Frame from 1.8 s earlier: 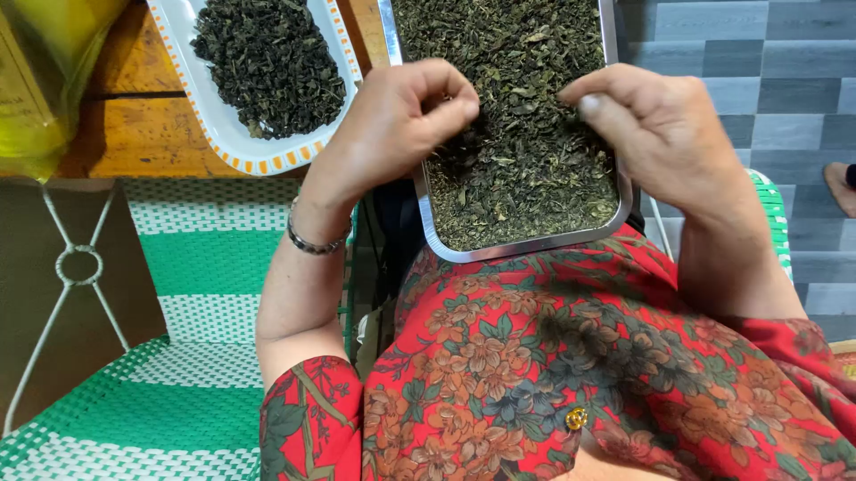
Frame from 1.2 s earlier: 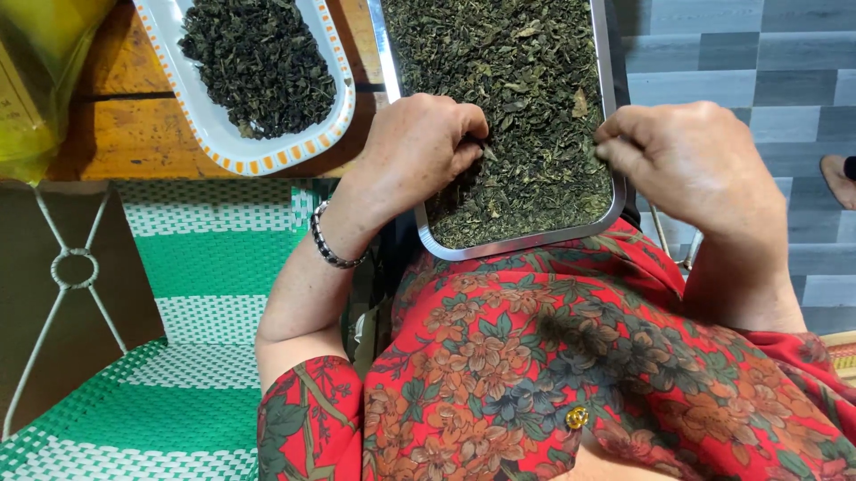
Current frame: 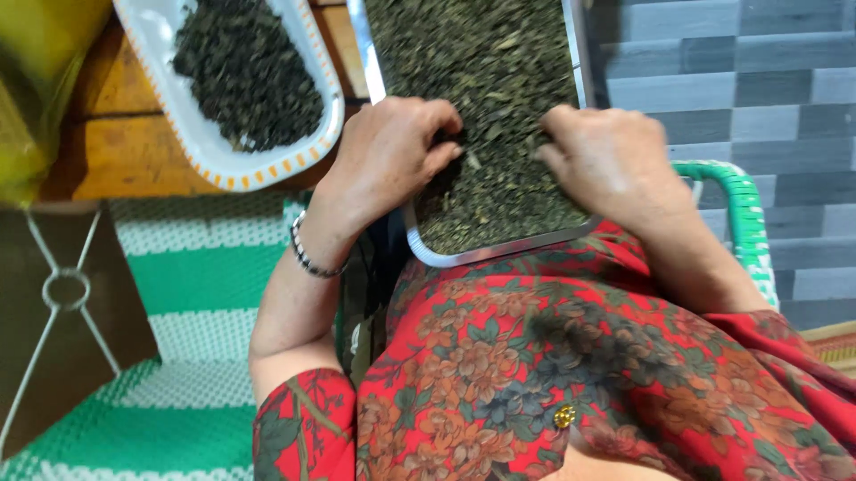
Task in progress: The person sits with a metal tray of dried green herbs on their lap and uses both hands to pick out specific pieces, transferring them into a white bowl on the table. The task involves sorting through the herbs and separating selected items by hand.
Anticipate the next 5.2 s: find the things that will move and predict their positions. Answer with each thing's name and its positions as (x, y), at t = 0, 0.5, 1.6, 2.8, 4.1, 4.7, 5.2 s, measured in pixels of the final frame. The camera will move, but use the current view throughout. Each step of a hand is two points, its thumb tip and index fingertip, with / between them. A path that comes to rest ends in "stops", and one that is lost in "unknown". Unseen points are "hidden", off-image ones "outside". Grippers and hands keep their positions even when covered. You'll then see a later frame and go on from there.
handful of dried dark green herb leaves: (512, 202) hidden hidden hidden hidden hidden (571, 140)
left hand: (452, 149)/(451, 133) (459, 131)/(466, 105) (466, 151)/(462, 147) (485, 134)/(484, 116) (457, 118)/(459, 113) (454, 119)/(453, 115) (487, 192)/(482, 175)
right hand: (543, 153)/(561, 142) (526, 148)/(536, 145) (510, 145)/(522, 142) (577, 115)/(575, 112) (550, 109)/(553, 113) (516, 133)/(511, 136) (576, 116)/(573, 116)

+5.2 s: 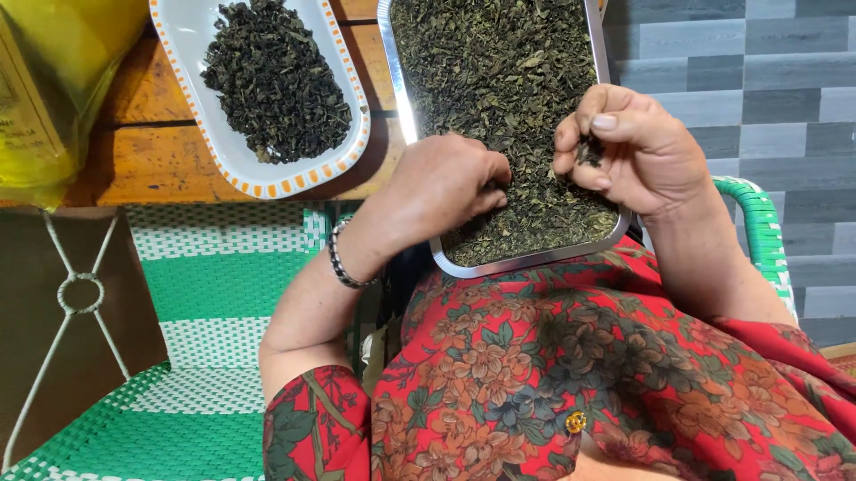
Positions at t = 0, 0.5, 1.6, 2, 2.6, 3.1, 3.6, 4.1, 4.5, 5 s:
left hand: (503, 200)/(499, 184) (495, 178)/(489, 182) (501, 168)/(495, 171) (498, 149)/(486, 154) (425, 107)/(433, 94) (434, 101)/(438, 86) (440, 102)/(443, 88) (441, 86)/(448, 79) (452, 94)/(460, 87) (459, 102)/(467, 95)
right hand: (595, 128)/(592, 128) (593, 110)/(585, 111) (629, 103)/(588, 115) (545, 135)/(534, 125) (573, 112)/(563, 111) (551, 127)/(542, 123) (535, 124)/(521, 114) (560, 133)/(551, 133) (529, 137)/(515, 128) (544, 128)/(541, 126)

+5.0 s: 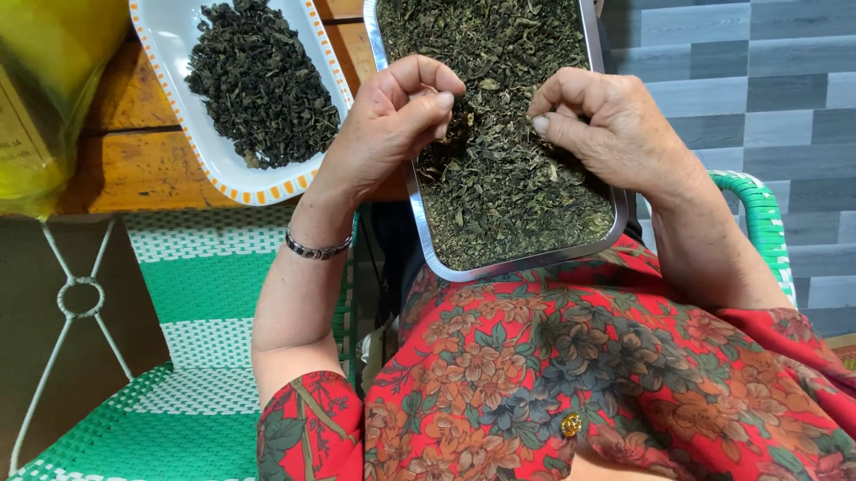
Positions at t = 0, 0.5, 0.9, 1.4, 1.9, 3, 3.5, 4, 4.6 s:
handful of dried dark green herb leaves: hidden hidden hidden (587, 149) (601, 146) hidden (562, 108) (246, 76) hidden
left hand: (450, 100)/(458, 93) (452, 102)/(463, 94) (461, 113)/(472, 107) (503, 158)/(492, 155) (489, 149)/(492, 136) (482, 133)/(493, 121) (437, 79)/(437, 66) (84, 10)/(175, 9) (311, 65)/outside
right hand: (539, 124)/(536, 122) (555, 116)/(538, 116) (545, 120)/(530, 119) (554, 110)/(554, 117) (576, 123)/(559, 114) (533, 162)/(538, 164) (547, 87)/(535, 64) outside/(194, 28) outside

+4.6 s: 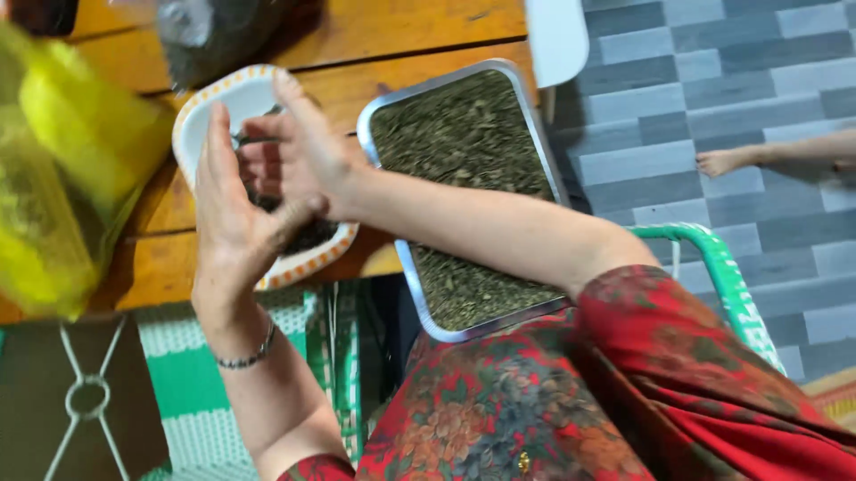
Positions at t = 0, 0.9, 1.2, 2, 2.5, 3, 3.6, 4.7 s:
left hand: (322, 202)/(215, 111) (403, 214)/(400, 202) (451, 227)/(441, 223) (458, 240)/(455, 233) (461, 238)/(461, 237) (461, 232)/(455, 237) (429, 223)/(420, 216) (445, 251)/(440, 250)
right hand: (289, 72)/(246, 131) (451, 200)/(445, 192) (465, 222)/(462, 209) (481, 235)/(483, 222) (510, 210)/(498, 209) (519, 198)/(512, 209) (560, 207)/(553, 191) (525, 225)/(517, 212)

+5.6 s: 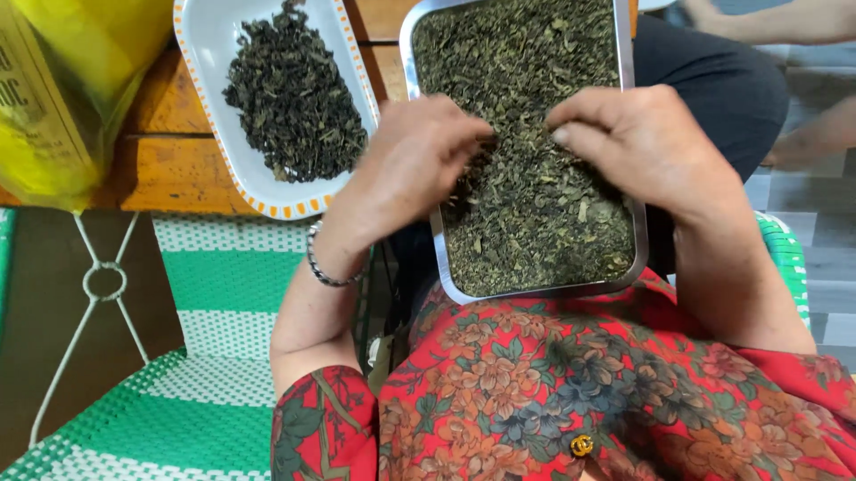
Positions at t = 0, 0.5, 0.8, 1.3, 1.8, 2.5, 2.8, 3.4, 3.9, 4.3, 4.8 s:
left hand: (471, 139)/(497, 131) (456, 132)/(451, 119) (462, 135)/(455, 122) (514, 151)/(511, 139) (539, 155)/(521, 155) (540, 155)/(528, 148) (536, 153)/(527, 152) (488, 128)/(478, 133) (477, 112)/(503, 110) (474, 102)/(502, 97) (461, 99)/(464, 93)
right hand: (563, 135)/(548, 127) (535, 112)/(525, 104) (519, 119)/(514, 97) (530, 109)/(535, 107) (581, 121)/(574, 120) (580, 129)/(571, 126) (584, 124)/(577, 123) (529, 167)/(524, 148) (535, 159)/(536, 156) (513, 180)/(527, 178) (531, 132)/(525, 128)

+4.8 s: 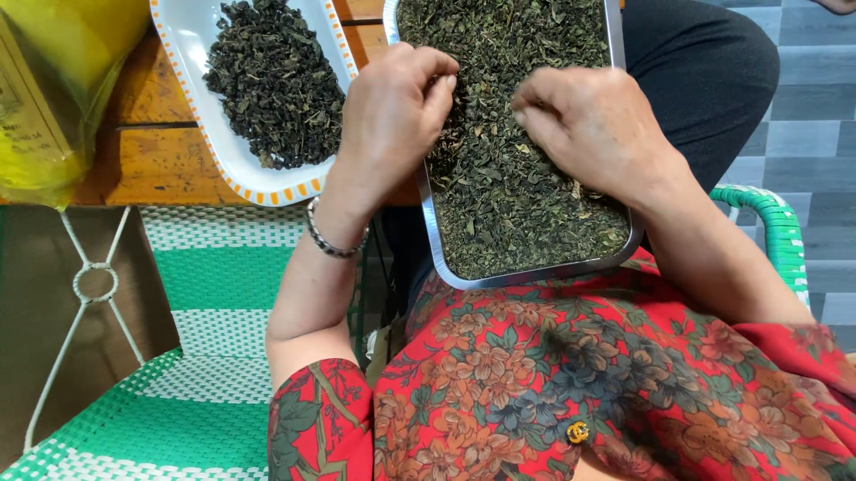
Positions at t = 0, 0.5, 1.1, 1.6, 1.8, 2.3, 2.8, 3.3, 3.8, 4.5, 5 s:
left hand: (451, 78)/(454, 72) (442, 100)/(436, 107) (462, 104)/(460, 100) (499, 120)/(476, 121) (489, 111)/(483, 116) (469, 99)/(464, 97) (510, 101)/(496, 97) (509, 91)/(506, 91) (499, 71)/(503, 82) (485, 80)/(503, 67) (466, 75)/(488, 55)
right hand: (524, 110)/(518, 107) (489, 94)/(473, 73) (553, 54)/(550, 77) (584, 88)/(585, 68) (589, 68)/(578, 55) (519, 92)/(504, 73) (528, 87)/(530, 85) (576, 56)/(587, 52) (548, 101)/(541, 93) (549, 104)/(547, 102) (577, 85)/(571, 94)

